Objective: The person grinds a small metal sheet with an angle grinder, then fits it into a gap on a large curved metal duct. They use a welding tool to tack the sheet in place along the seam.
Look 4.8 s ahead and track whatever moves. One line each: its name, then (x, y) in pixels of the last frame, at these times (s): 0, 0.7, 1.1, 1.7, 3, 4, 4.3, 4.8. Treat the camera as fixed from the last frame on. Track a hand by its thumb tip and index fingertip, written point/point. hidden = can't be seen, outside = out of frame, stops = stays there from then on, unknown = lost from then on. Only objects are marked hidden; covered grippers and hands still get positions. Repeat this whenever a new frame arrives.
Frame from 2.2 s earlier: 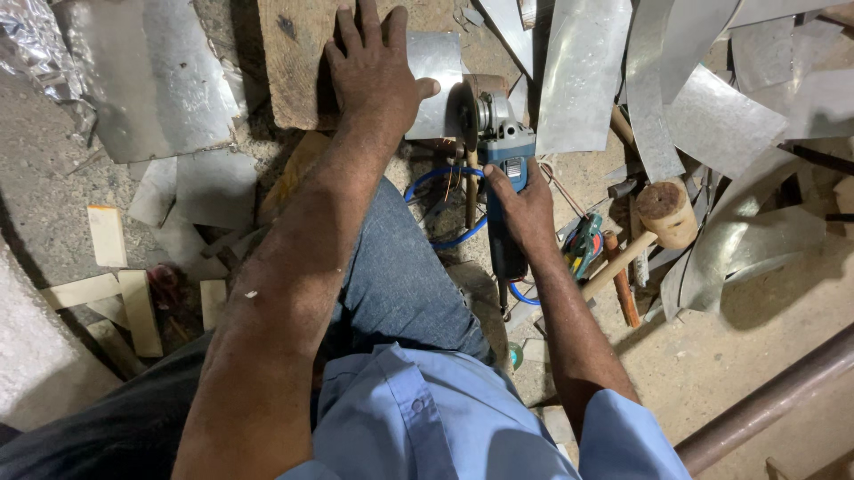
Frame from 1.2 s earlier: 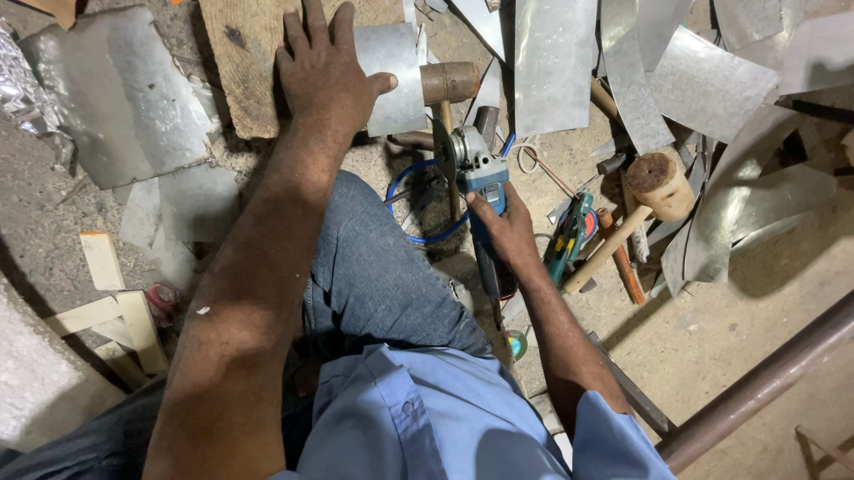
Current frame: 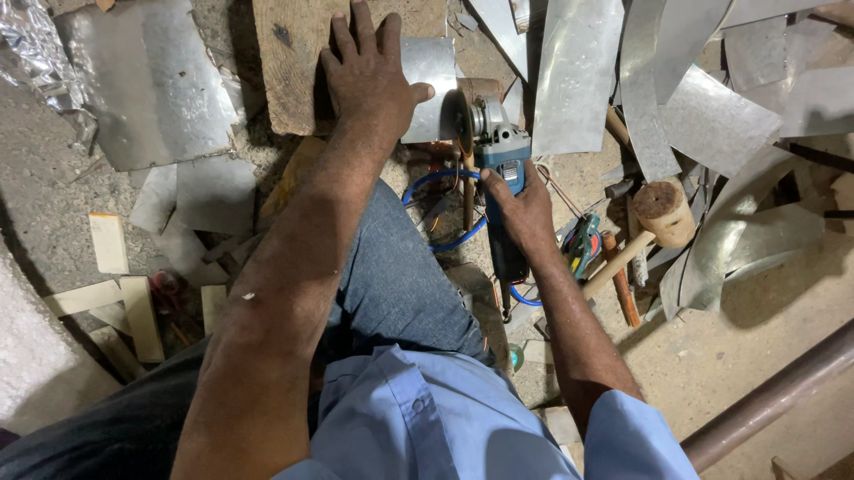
blue angle grinder: (503, 183) (506, 192) (545, 252) (563, 281) (514, 197) (552, 125) (530, 149) (522, 237)
small rectangular metal sheet: (422, 87) (422, 87) (429, 90) (439, 71) (434, 93) stops
left hand: (429, 90)/(389, 13) (429, 90)/(389, 13) (431, 119)/(411, 29) (452, 77)/(430, 67) (419, 94)/(404, 61) (415, 95)/(398, 59) (416, 95)/(397, 74) (418, 93)/(398, 75)
right hand: (486, 175)/(508, 163) (491, 183)/(508, 169) (543, 239)/(536, 233) (557, 281)/(557, 268) (503, 224)/(538, 171) (526, 140)/(580, 104) (509, 160)/(538, 129) (507, 245)/(522, 211)

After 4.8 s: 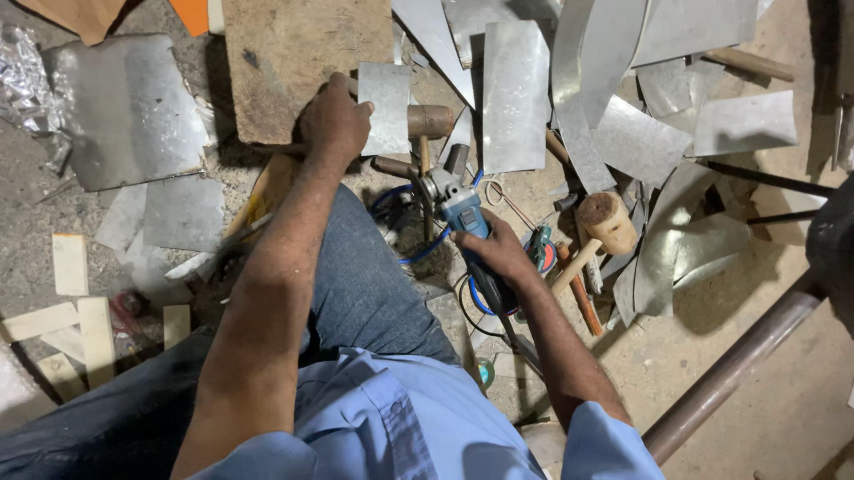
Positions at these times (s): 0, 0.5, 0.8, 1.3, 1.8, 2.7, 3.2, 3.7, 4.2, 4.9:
blue angle grinder: (471, 233) (514, 289) (549, 295) (494, 257) (496, 243) (497, 246) (486, 243) stops
small rectangular metal sheet: (383, 108) (319, 119) (294, 156) (286, 183) (277, 182) (235, 205) outside outside outside outside
left hand: (370, 108)/(353, 93) (297, 126)/(287, 111) (277, 154)/(278, 142) (259, 182)/(249, 170) (238, 177)/(245, 174) (179, 210)/(199, 203) outside outside outside outside
right hand: (457, 239)/(472, 213) (538, 271)/(512, 279) (556, 289)/(547, 284) (490, 250)/(488, 246) (480, 250)/(493, 240) (479, 271)/(505, 246) outside outside outside outside

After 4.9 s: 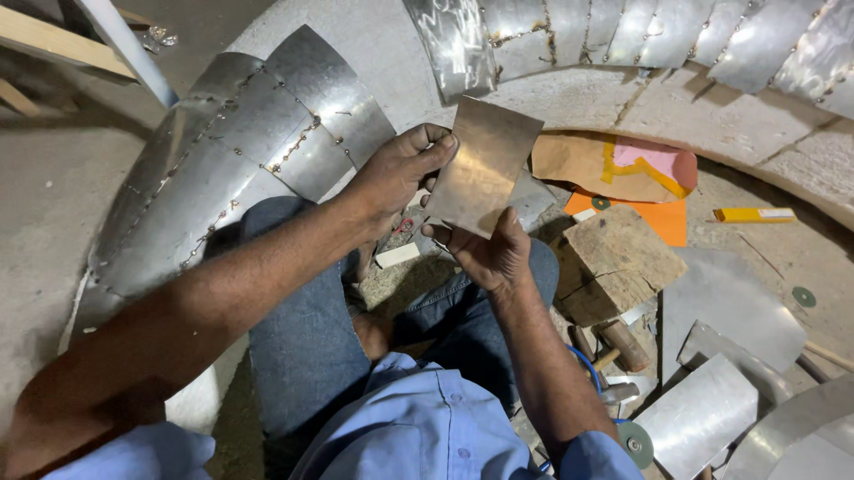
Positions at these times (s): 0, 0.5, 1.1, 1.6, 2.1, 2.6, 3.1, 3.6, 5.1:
small rectangular metal sheet: (483, 167) (342, 157) (219, 188) (238, 194) (238, 206) (265, 206) stops
left hand: (452, 137)/(459, 152) (268, 129)/(268, 126) (185, 171)/(154, 149) (208, 189)/(159, 144) (232, 225)/(204, 171) (258, 218)/(238, 168) (260, 216)/(220, 169) (261, 218)/(222, 180) (261, 220)/(256, 221)
right hand: (515, 207)/(462, 172) (351, 210)/(337, 173) (237, 231)/(248, 173) (265, 212)/(284, 207) (271, 213)/(279, 211) (289, 219)/(295, 218) (291, 221)/(298, 220) (296, 220)/(302, 217) (296, 214)/(298, 216)

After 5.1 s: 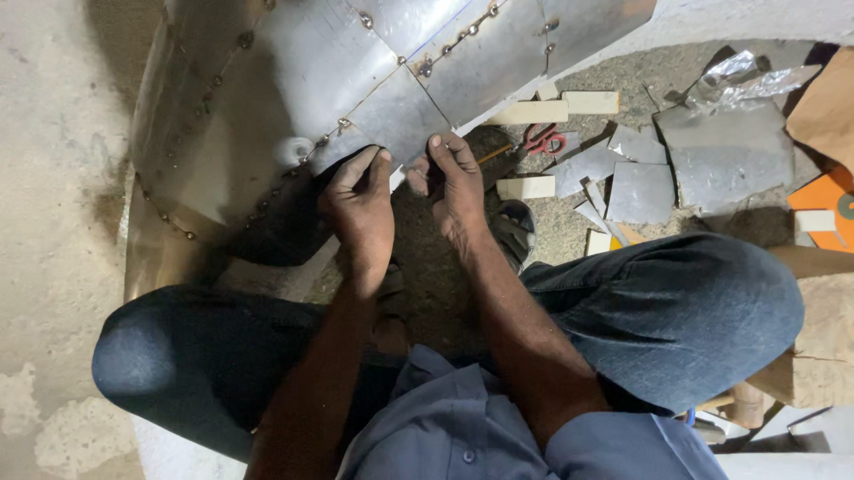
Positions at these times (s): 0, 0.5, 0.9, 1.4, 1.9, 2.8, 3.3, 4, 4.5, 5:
left hand: (385, 155)/(376, 148) (401, 179)/(407, 178) (395, 173)/(405, 175) (404, 175)/(412, 174) (400, 173)/(411, 174) (403, 167)/(409, 162) (406, 168)/(414, 161) (406, 168)/(410, 162) (408, 167)/(408, 165) (413, 165)/(409, 163)

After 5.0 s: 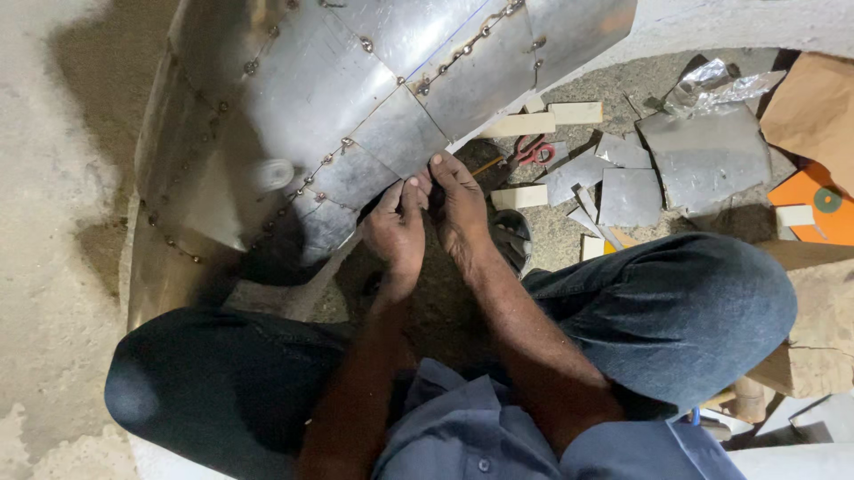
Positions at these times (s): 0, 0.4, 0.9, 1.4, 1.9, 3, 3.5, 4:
left hand: (413, 179)/(409, 177) (413, 178)/(415, 180) (414, 178)/(420, 185) (409, 179)/(416, 179) (405, 178)/(414, 179) (414, 179)/(418, 177) (409, 180)/(414, 178) (426, 182)/(429, 191)
right hand: (440, 159)/(434, 159) (440, 159)/(432, 159) (443, 157)/(433, 156) (437, 159)/(430, 155) (434, 160)/(429, 157) (445, 165)/(442, 158) (503, 181)/(512, 159) (848, 379)/(849, 370)

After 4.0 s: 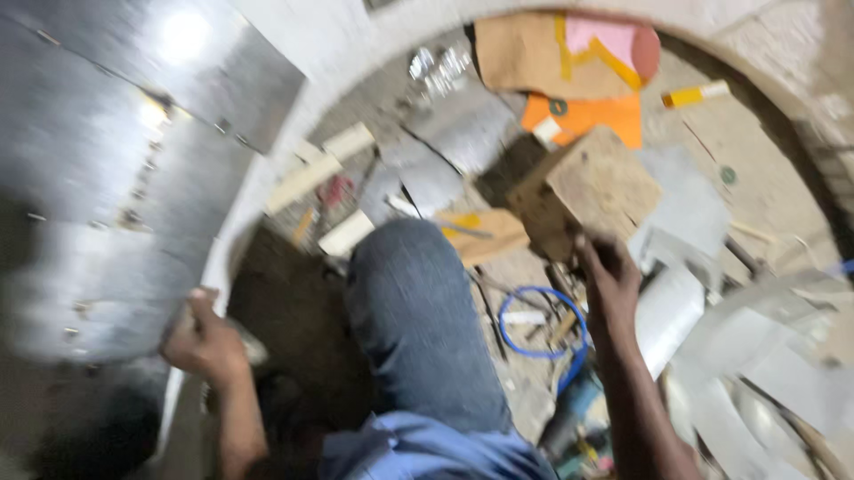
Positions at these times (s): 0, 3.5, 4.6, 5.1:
long curved metal strip: (734, 309) (737, 316) outside hidden
left hand: (194, 291)/(211, 294) (210, 302)/(222, 294) (174, 307)/(178, 305) (177, 304)/(181, 301)
right hand: (579, 246)/(579, 239) (773, 352)/(783, 354) (541, 163)/(594, 81) outside

